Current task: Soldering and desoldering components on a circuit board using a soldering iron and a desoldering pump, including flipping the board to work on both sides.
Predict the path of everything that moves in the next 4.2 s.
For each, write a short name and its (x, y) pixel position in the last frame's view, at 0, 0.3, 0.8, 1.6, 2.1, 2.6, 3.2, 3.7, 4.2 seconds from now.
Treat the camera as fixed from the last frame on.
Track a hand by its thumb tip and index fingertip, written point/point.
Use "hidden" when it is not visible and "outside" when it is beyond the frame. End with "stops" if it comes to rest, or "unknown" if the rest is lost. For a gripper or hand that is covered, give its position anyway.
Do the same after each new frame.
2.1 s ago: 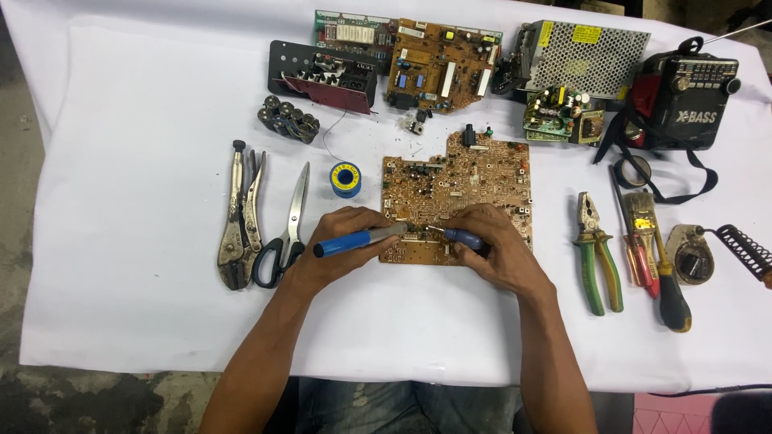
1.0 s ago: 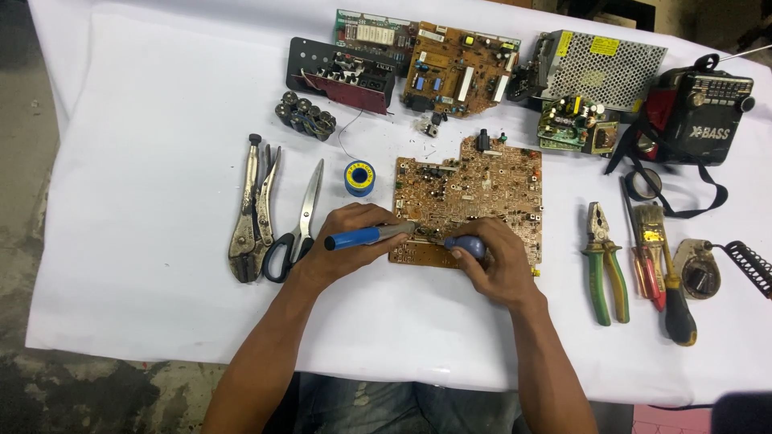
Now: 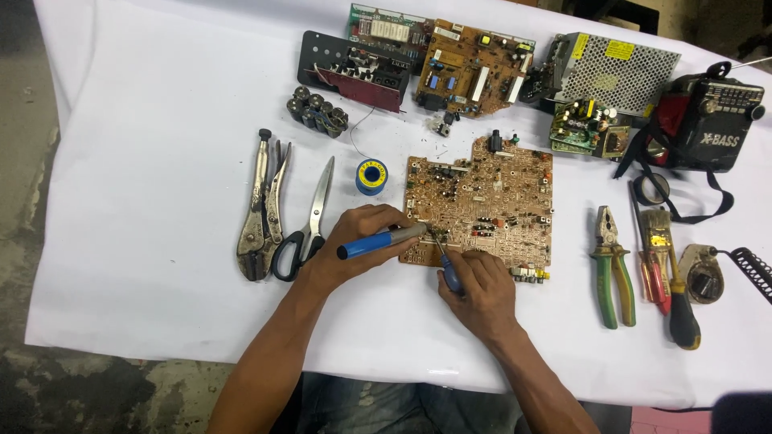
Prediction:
blue and grey desoldering pump: (382, 240) (382, 242) (382, 242) (382, 240) (381, 240) (382, 229) (387, 229) (393, 229) (395, 212)
blue-handled screwdriver: (450, 272) (446, 271) (430, 272) (447, 266) (487, 229) (487, 225) (474, 209) stops
left hand: (415, 242)/(411, 229) (413, 243)/(411, 230) (414, 241)/(412, 229) (416, 241)/(411, 227) (414, 235)/(411, 224) (420, 228)/(417, 215) (425, 224)/(419, 212) (430, 224)/(422, 213) (428, 215)/(419, 200)
right hand: (441, 269)/(447, 251) (438, 267)/(446, 251) (423, 265)/(429, 250) (438, 259)/(446, 244) (471, 231)/(477, 215) (472, 229)/(474, 215) (459, 216)/(464, 199) stops

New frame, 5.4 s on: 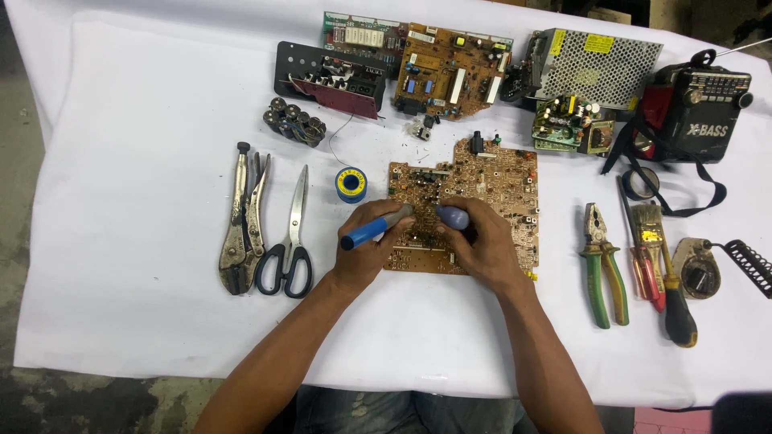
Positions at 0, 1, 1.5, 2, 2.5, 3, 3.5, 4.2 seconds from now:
blue-handled screwdriver: (452, 217) (467, 220) (471, 226) (470, 227) (469, 225) (475, 217) (474, 214) (472, 222)
left hand: (410, 219)/(398, 206) (418, 226)/(409, 214) (418, 227)/(410, 212) (418, 229)/(409, 214) (426, 230)/(421, 218) (416, 224)/(413, 210) stops
right hand: (439, 228)/(445, 204) (456, 232)/(459, 209) (458, 239)/(462, 217) (459, 236)/(464, 215) (457, 235)/(461, 215) (463, 228)/(471, 204) (463, 227)/(471, 203) (461, 233)/(465, 211)

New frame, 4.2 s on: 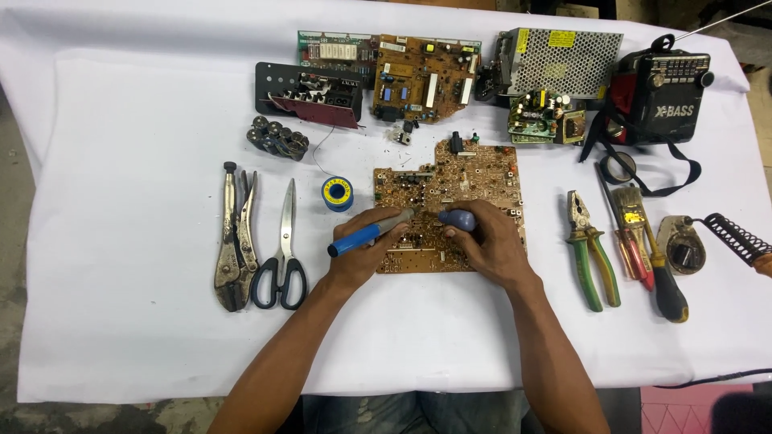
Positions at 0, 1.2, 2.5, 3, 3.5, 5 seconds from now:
blue and grey desoldering pump: (373, 231) (382, 240) stops
blue-handled screwdriver: (457, 219) (470, 213) (474, 216) (473, 215) (467, 218) (461, 219)
left hand: (406, 224)/(402, 210) (416, 237)/(412, 221) (419, 241)/(414, 227) (420, 242)/(414, 227) (418, 239)/(412, 227) (415, 232)/(408, 222)
right hand: (447, 231)/(450, 209) (459, 218)/(464, 202) (458, 220)/(463, 211) (459, 220)/(464, 212) (454, 224)/(457, 213) (448, 227)/(452, 209)

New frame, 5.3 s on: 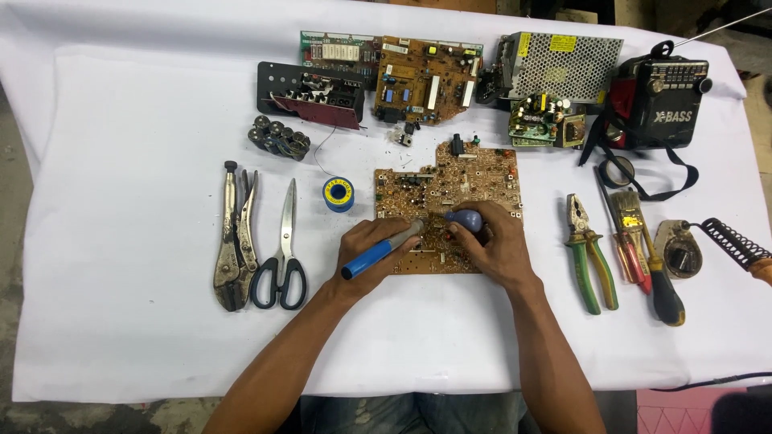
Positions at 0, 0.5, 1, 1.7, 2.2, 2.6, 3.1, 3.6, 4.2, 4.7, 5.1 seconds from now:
blue and grey desoldering pump: (384, 247) (386, 245) (385, 244) (387, 249) (392, 242) (402, 242) stops
blue-handled screwdriver: (466, 219) (460, 216) (464, 216) (480, 211) (469, 215) (476, 215) (477, 215) (470, 209) (487, 204) (496, 205) (504, 201)
left hand: (417, 237)/(411, 226) (420, 238)/(415, 224) (419, 236)/(414, 222) (419, 240)/(416, 227) (425, 235)/(421, 221) (433, 233)/(429, 219) (433, 237)/(428, 223) (432, 232)/(428, 218) stops
right hand: (451, 227)/(456, 208) (449, 227)/(453, 204) (453, 225)/(459, 205) (467, 216)/(475, 201) (457, 220)/(465, 203) (462, 218)/(469, 205) (461, 217)/(467, 205) (458, 218)/(465, 196) (470, 210)/(480, 193) (483, 205)/(488, 199) (491, 200)/(500, 196)

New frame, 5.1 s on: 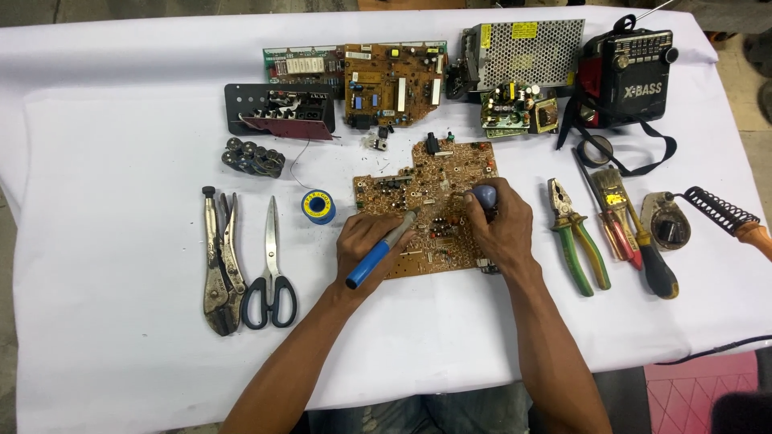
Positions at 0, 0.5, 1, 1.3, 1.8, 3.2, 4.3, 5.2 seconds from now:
blue and grey desoldering pump: (382, 247) (382, 243) (381, 245) (382, 246) (386, 247) (366, 242) (360, 241) (357, 239)
blue-handled screwdriver: (484, 195) (483, 200) (481, 203) (485, 203) (470, 203) (428, 194) (417, 198) (404, 205)
left hand: (412, 232)/(403, 220) (411, 229)/(402, 217) (412, 229)/(402, 218) (414, 233)/(405, 222) (419, 239)/(410, 227) (387, 215)/(378, 216) (386, 213)/(373, 213) (381, 212)/(368, 214)
right hand: (470, 195)/(479, 190) (467, 196)/(475, 193) (462, 203)/(467, 197) (468, 199)/(477, 196) (455, 206)/(457, 199) (418, 198)/(421, 185) (404, 205)/(410, 189) (393, 215)/(398, 195)

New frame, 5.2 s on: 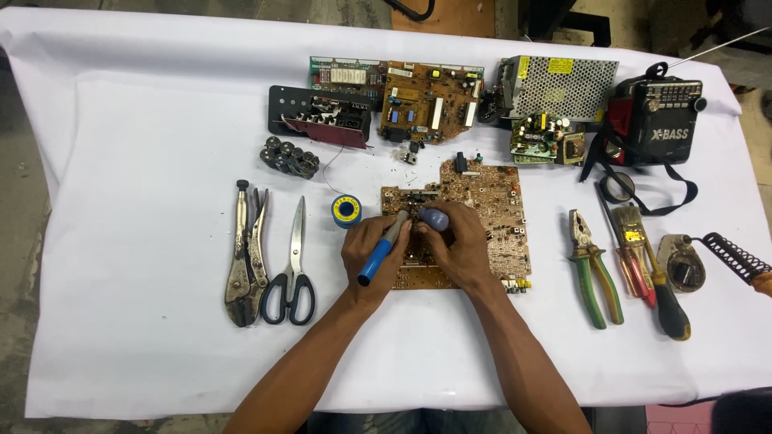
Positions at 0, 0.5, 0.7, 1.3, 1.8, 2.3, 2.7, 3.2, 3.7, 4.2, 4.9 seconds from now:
blue and grey desoldering pump: (384, 246) (385, 246) (386, 246) (386, 245) (385, 246) (385, 247) (379, 248) (370, 252) (360, 277) (348, 269) (351, 269)
blue-handled screwdriver: (432, 218) (449, 212) (455, 210) (447, 211) (451, 214) (451, 218) (444, 223) (437, 226) (429, 231) (432, 227) (424, 231)
left hand: (409, 222)/(397, 222) (411, 223)/(399, 222) (413, 224)/(401, 222) (415, 224)/(402, 221) (413, 223)/(401, 222) (412, 224)/(399, 222) (408, 227)/(399, 226) (404, 237)/(397, 231) (395, 260)/(386, 253) (380, 247)/(370, 244) (382, 245)/(371, 241)
right hand: (419, 226)/(427, 207) (434, 216)/(441, 204) (442, 213)/(448, 203) (434, 216)/(444, 204) (437, 215)/(446, 204) (436, 220)/(444, 208) (431, 227)/(439, 214) (424, 231)/(433, 222) (418, 238)/(423, 222) (420, 234)/(426, 218) (413, 240)/(417, 224)

